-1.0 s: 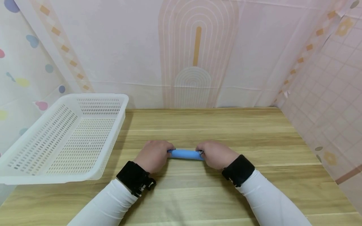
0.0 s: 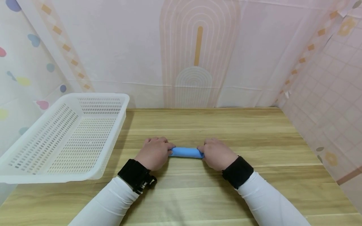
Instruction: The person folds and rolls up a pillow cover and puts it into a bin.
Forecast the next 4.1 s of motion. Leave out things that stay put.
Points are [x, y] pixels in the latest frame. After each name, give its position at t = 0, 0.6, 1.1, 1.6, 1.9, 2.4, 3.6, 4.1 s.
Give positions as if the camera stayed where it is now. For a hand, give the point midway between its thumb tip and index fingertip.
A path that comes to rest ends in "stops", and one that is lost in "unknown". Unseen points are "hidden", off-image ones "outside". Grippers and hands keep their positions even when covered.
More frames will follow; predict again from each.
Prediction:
left hand: [165, 149] [172, 152] [175, 153] [177, 155] [178, 156] [177, 155] [172, 151] [167, 148]

